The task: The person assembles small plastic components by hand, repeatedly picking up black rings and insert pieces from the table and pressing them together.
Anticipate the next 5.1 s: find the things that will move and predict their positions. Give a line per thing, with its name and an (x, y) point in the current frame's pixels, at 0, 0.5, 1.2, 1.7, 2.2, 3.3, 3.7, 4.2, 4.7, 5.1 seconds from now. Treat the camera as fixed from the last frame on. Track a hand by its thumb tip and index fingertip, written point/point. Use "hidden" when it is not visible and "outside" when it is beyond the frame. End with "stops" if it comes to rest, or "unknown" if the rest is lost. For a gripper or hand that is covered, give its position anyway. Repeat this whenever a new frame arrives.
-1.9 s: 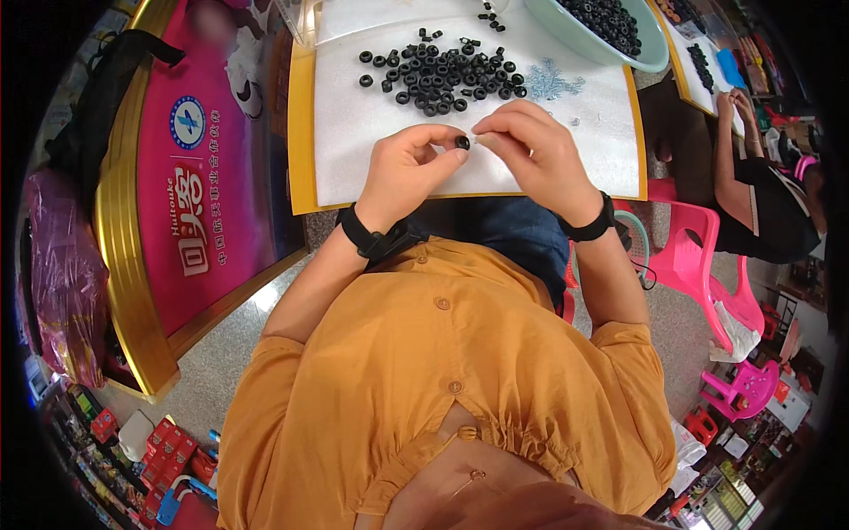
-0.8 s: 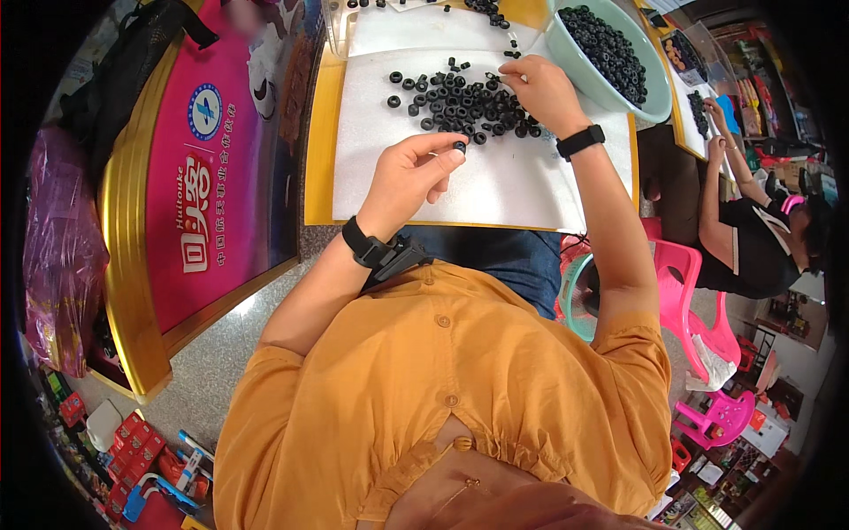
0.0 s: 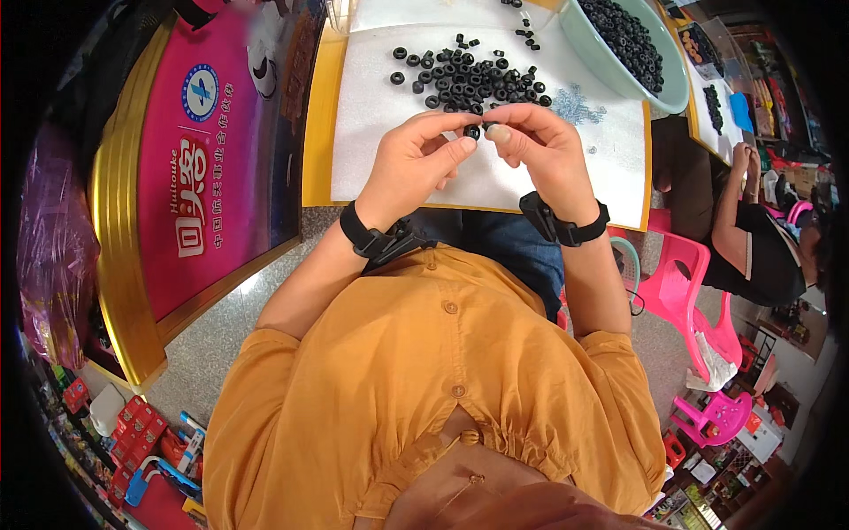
black plastic ring: (471, 131) (474, 140) (479, 149) (482, 156) (483, 152) hidden hidden hidden hidden hidden
small black plastic insert: (487, 127) (482, 140) (490, 151) (491, 156) (492, 152) hidden hidden hidden hidden hidden
black plastic ring: hidden hidden hidden hidden hidden hidden hidden hidden (508, 76) (495, 126)
left hand: (472, 144)/(477, 125) (476, 151)/(480, 129) (479, 162)/(488, 137) (483, 168)/(491, 144) (485, 166)/(488, 140) (503, 227)/(515, 191) (533, 524)/(544, 499) outside/(468, 509) outside (479, 148)/(483, 141)
right hand: (498, 130)/(489, 117) (493, 141)/(490, 138) (501, 142)/(484, 150) (504, 151)/(485, 156) (501, 150)/(496, 142) (563, 117)/(543, 111) (571, 52)/(570, 31) (480, 40)/(473, 37) (511, 81)/(503, 66) (503, 139)/(497, 107)

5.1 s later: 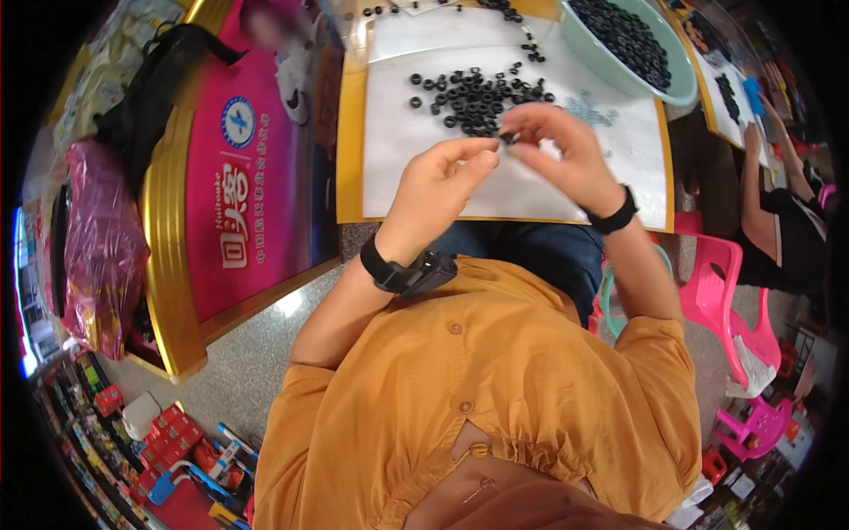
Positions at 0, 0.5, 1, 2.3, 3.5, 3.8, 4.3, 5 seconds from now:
black plastic ring: (508, 138) (501, 172) (504, 181) (500, 189) (484, 166) (487, 177) (490, 183) (496, 194)
small black plastic insert: hidden hidden hidden hidden (505, 163) (495, 175) (499, 183) (502, 194)
left hand: (492, 159)/(497, 152) (500, 178)/(505, 166) (500, 189)/(505, 176) (496, 190)/(505, 185) (488, 180)/(488, 160) (491, 190)/(489, 169) (493, 194)/(491, 173) (501, 205)/(505, 179)
right hand: (516, 149)/(507, 120) (576, 157)/(570, 143) (578, 135)/(580, 134) (509, 186)/(501, 170) (510, 167)/(503, 156) (503, 178)/(498, 167) (510, 179)/(495, 168) (509, 184)/(492, 190)

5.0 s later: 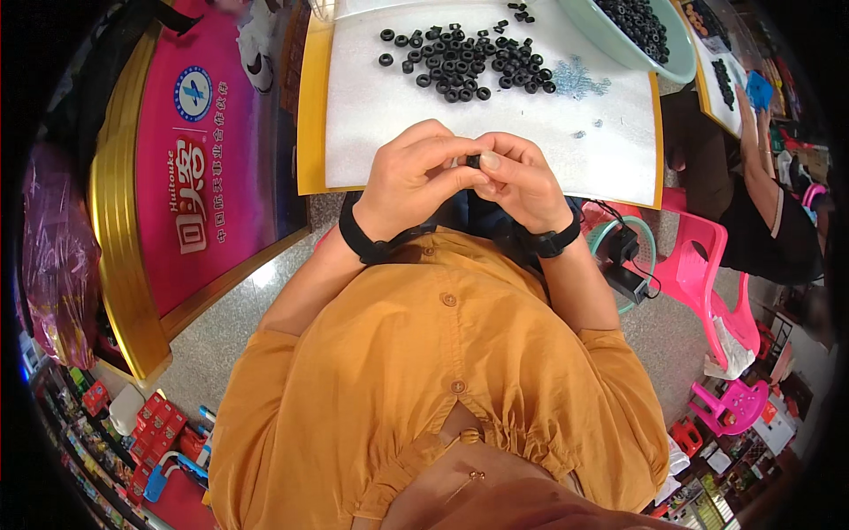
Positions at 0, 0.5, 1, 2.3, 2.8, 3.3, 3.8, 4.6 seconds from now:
tiny translucent blue insert: hidden hidden hidden hidden (589, 100) (559, 103) (481, 147) hidden
left hand: (477, 173)/(483, 145) (469, 157)/(472, 120) (469, 150)/(471, 124) (470, 156)/(472, 131) (473, 160)/(474, 136) (476, 158)/(479, 136) (476, 157)/(483, 145) (463, 136)/(470, 123)
right hand: (487, 151)/(467, 156) (654, 17)/(649, 11) (548, 61)/(540, 51) (565, 103)/(565, 95) (598, 112)/(594, 99) (565, 110)/(564, 101) (493, 151)/(485, 138) (478, 70)/(475, 66)

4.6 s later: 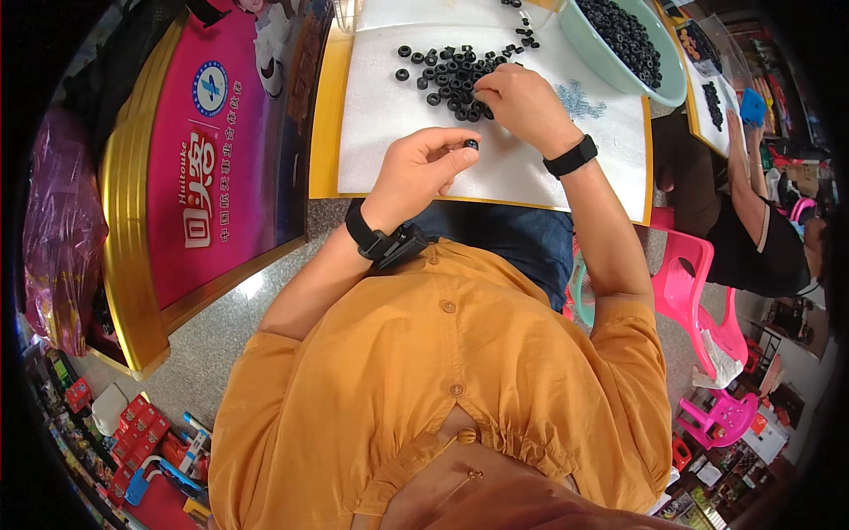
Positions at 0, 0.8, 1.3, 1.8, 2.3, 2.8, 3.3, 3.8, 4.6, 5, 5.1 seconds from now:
black plastic ring: (471, 144) (473, 147) (474, 151) (476, 156) (478, 161) (482, 163) (480, 163) (481, 168) hidden hidden hidden
small black plastic insert: hidden (487, 139) (482, 149) (486, 157) (486, 161) (490, 163) (489, 163) (487, 168) hidden hidden hidden
left hand: (472, 151)/(478, 140) (474, 158)/(476, 137) (477, 162)/(477, 140) (480, 168)/(481, 142) (482, 174)/(479, 151) (484, 177)/(482, 155) (483, 176)/(484, 152) (482, 176)/(489, 157) (478, 165)/(482, 143) stops
right hand: (486, 90)/(483, 86) (493, 145)/(485, 132) (487, 153)/(484, 142) (497, 150)/(482, 152) (497, 156)/(490, 147) (494, 163)/(488, 152) (502, 156)/(487, 160) (498, 161)/(477, 169) (634, 57)/(650, 42) (533, 95)/(536, 90) (532, 92)/(535, 90)

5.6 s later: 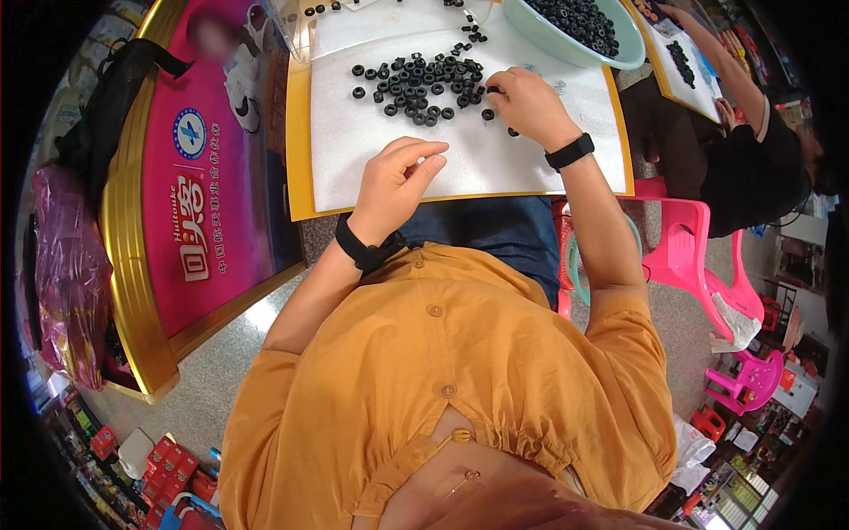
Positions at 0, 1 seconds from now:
black plastic ring: (492, 90) (443, 160)
right hand: (496, 93)/(494, 85) (537, 111)/(536, 104)

